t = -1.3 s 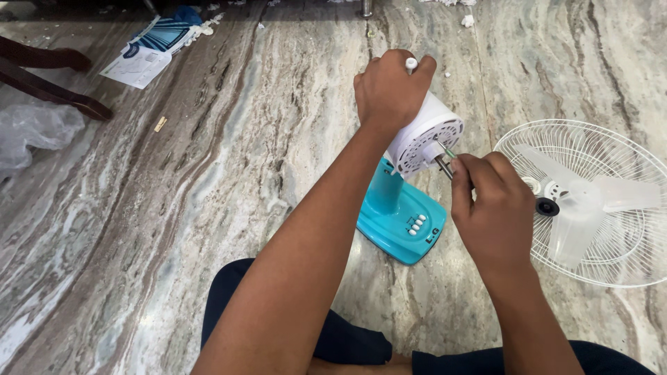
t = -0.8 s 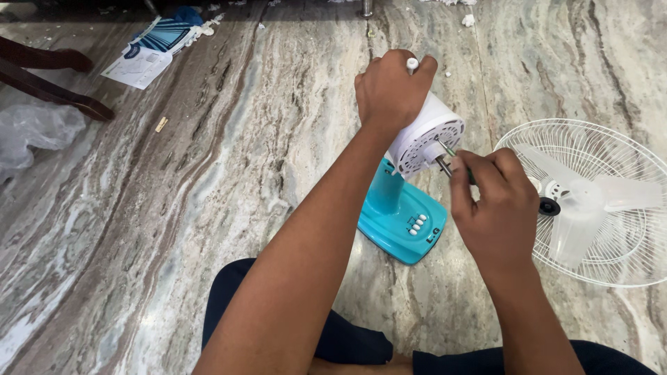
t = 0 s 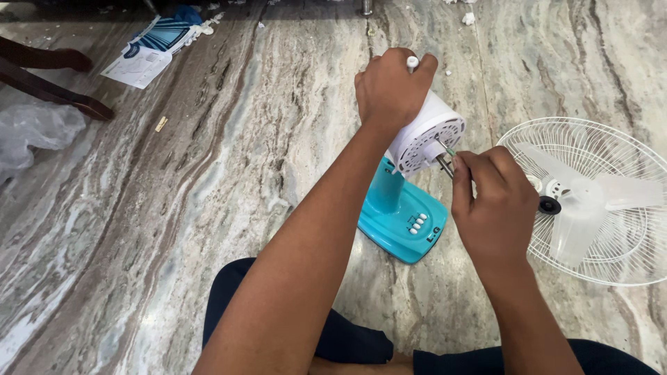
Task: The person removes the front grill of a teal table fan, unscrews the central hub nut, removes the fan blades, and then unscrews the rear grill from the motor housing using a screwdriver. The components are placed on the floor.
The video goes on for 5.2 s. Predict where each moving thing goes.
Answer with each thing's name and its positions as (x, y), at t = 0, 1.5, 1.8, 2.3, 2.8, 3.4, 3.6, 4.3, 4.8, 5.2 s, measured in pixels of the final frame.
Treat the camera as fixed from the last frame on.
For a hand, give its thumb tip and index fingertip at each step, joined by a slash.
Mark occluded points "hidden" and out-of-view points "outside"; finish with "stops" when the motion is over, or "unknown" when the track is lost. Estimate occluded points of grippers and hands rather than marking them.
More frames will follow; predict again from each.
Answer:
green-handled screwdriver: (460, 161) (462, 162) (463, 158) (473, 154) (458, 161) (492, 167) (469, 167) stops
teal table fan with white motor housing: (413, 140) (410, 128) stops
left hand: (429, 59)/(412, 59) (427, 109)/(448, 102) (428, 109)/(447, 101) (433, 112)/(450, 102) (430, 112)/(450, 102) (432, 117)/(448, 103) stops
right hand: (457, 161)/(460, 158) (459, 162)/(457, 149) (462, 164)/(458, 146) (474, 157)/(468, 145) (458, 165)/(456, 150) (486, 163)/(480, 151) (472, 165)/(465, 153) (462, 168)/(463, 156) stops

